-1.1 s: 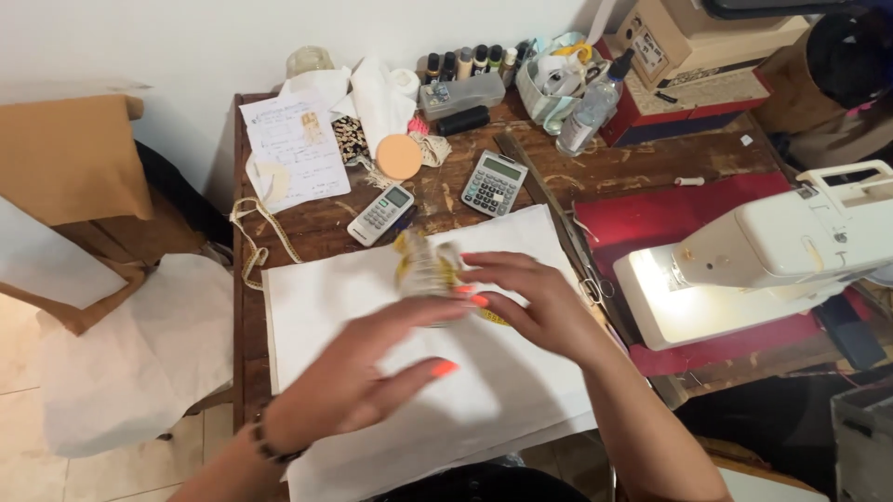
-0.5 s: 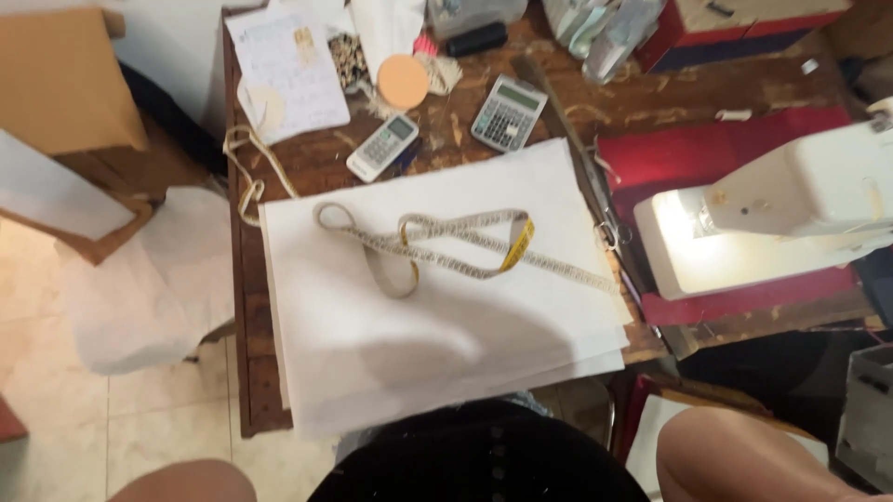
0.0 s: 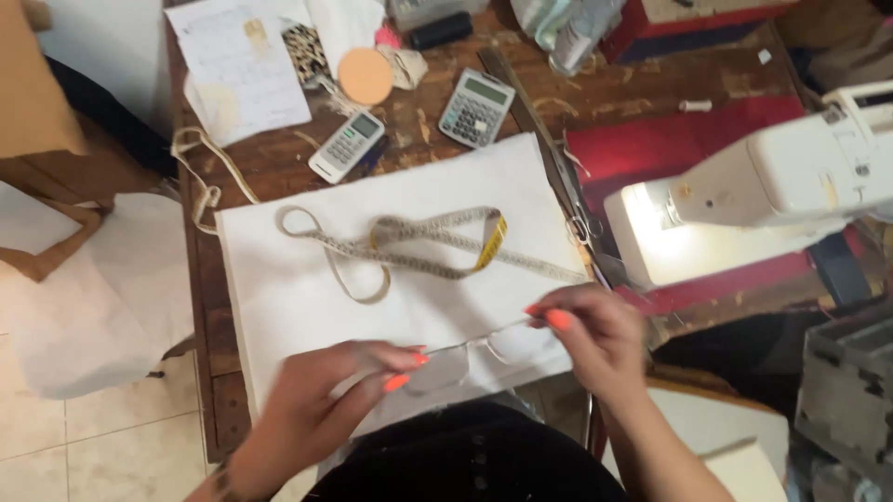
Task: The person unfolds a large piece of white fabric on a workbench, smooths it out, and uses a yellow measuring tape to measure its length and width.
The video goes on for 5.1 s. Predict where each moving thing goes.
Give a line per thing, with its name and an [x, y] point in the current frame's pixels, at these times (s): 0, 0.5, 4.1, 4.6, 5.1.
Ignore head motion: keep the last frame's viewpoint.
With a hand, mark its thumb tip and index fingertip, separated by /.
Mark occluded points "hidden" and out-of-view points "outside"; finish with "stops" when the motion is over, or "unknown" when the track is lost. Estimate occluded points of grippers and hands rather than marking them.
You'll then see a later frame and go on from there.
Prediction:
thin-framed eyeglasses: [472, 349] [498, 204] [488, 177] stops
left hand: [394, 377]/[414, 369] [461, 207]/[457, 196] unknown
right hand: [553, 311]/[542, 310] [544, 201]/[537, 208] [844, 286]/[873, 265] [825, 259]/[838, 238] [848, 256]/outside

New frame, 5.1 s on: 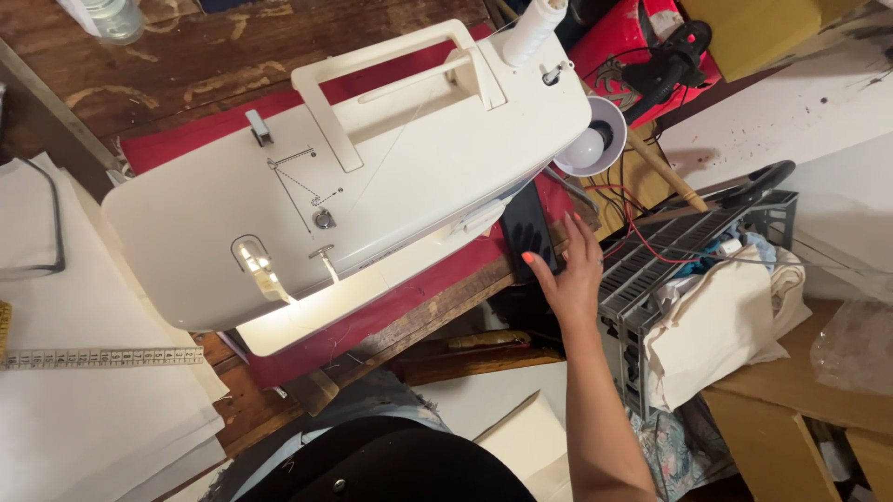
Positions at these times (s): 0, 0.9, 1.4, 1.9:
left hand: [87, 469]/[88, 458] outside unknown
right hand: [524, 253]/[565, 214] outside/[147, 457] outside outside

